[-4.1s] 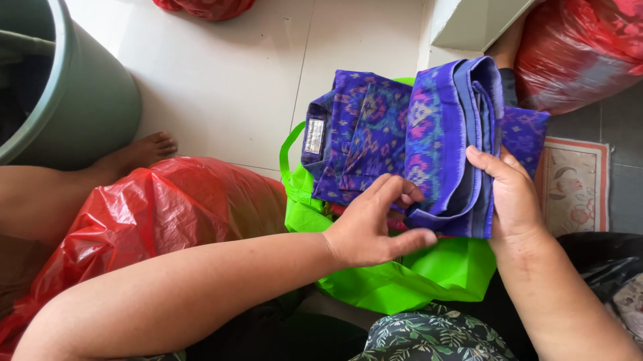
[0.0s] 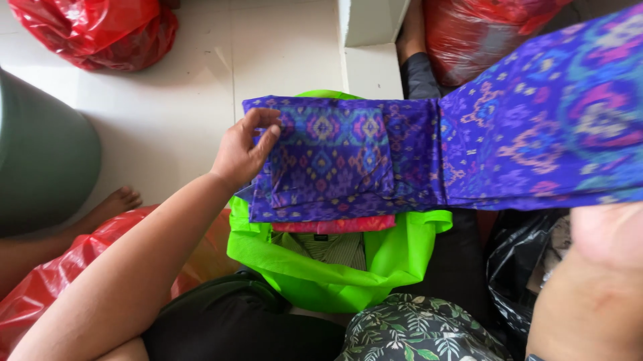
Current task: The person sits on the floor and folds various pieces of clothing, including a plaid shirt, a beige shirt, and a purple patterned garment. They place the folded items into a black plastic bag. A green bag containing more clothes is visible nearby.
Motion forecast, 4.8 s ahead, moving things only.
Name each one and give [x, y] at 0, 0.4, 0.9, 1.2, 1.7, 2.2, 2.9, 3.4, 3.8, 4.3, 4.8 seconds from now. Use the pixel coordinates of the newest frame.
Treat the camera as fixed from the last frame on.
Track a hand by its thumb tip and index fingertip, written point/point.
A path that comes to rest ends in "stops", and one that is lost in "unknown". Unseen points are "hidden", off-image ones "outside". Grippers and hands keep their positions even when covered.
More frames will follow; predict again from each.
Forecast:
purple patterned garment: [422, 155] [360, 159] [356, 155] [350, 153] [343, 154] [341, 147] [337, 156] [342, 156] [353, 151] stops
left hand: [276, 130]/[276, 119] [284, 177]/[299, 187] [285, 192]/[299, 184] [280, 207]/[278, 160] [279, 210]/[295, 155] [267, 196]/[261, 155] [274, 202]/[265, 160] [271, 197]/[257, 157] [272, 198]/[261, 161] [267, 199]/[255, 161] [274, 181]/[265, 159]
right hand: outside/[641, 99] [315, 201]/[303, 173] [296, 239]/[281, 191] [398, 122]/[392, 94] [344, 116]/[317, 89] [323, 95]/[315, 88] [281, 111]/[268, 95] [271, 101]/[254, 90] [321, 95]/[329, 87] [424, 94]/[425, 96] [439, 92]/[434, 85]

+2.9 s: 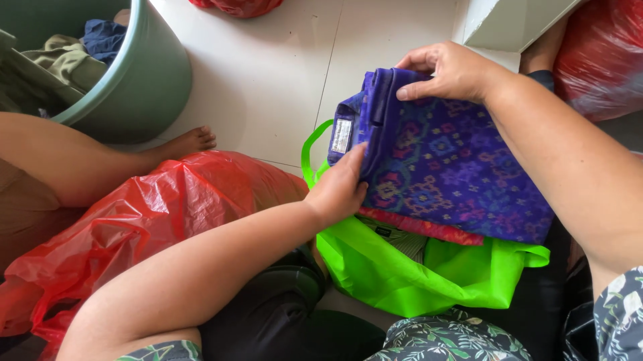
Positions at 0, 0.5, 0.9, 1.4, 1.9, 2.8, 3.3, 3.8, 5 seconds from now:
left hand: [360, 187]/[367, 143] [358, 181]/[354, 138] [356, 182]/[352, 142] [351, 182]/[348, 140] [363, 166]/[356, 141] [436, 144]/[443, 92] [427, 148]/[430, 94] [425, 149]/[429, 94] [431, 196]/[440, 113]
right hand: [405, 98]/[393, 78] [391, 85]/[377, 69] [441, 92]/[450, 86] [549, 121]/[546, 124] [566, 124]/[561, 115] [570, 148]/[568, 145] [566, 160]/[562, 150] [564, 157]/[568, 147] [449, 151]/[460, 117]

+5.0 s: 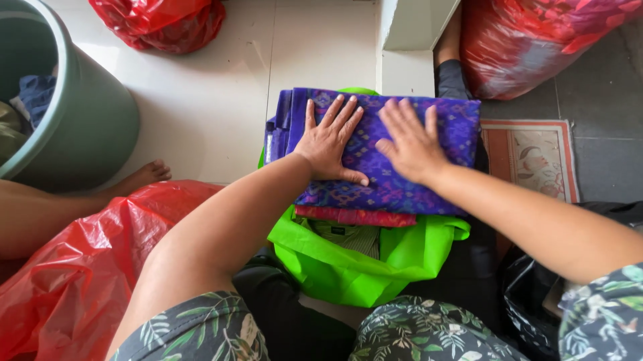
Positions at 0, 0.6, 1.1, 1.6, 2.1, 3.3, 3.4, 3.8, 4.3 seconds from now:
left hand: [367, 186]/[360, 109] [366, 178]/[366, 116] [376, 216]/[384, 145] [375, 221]/[382, 146] [374, 222]/[376, 142] [368, 132]/[372, 98] [369, 148]/[370, 115] [360, 214]/[366, 198] [346, 250]/[368, 228]
right hand: [378, 141]/[382, 109] [379, 213]/[392, 147] [435, 174]/[481, 143] [454, 160]/[467, 153] [469, 170]/[476, 146] [459, 198]/[464, 139] [461, 196]/[464, 140] [459, 196]/[464, 139] [423, 210]/[444, 141]

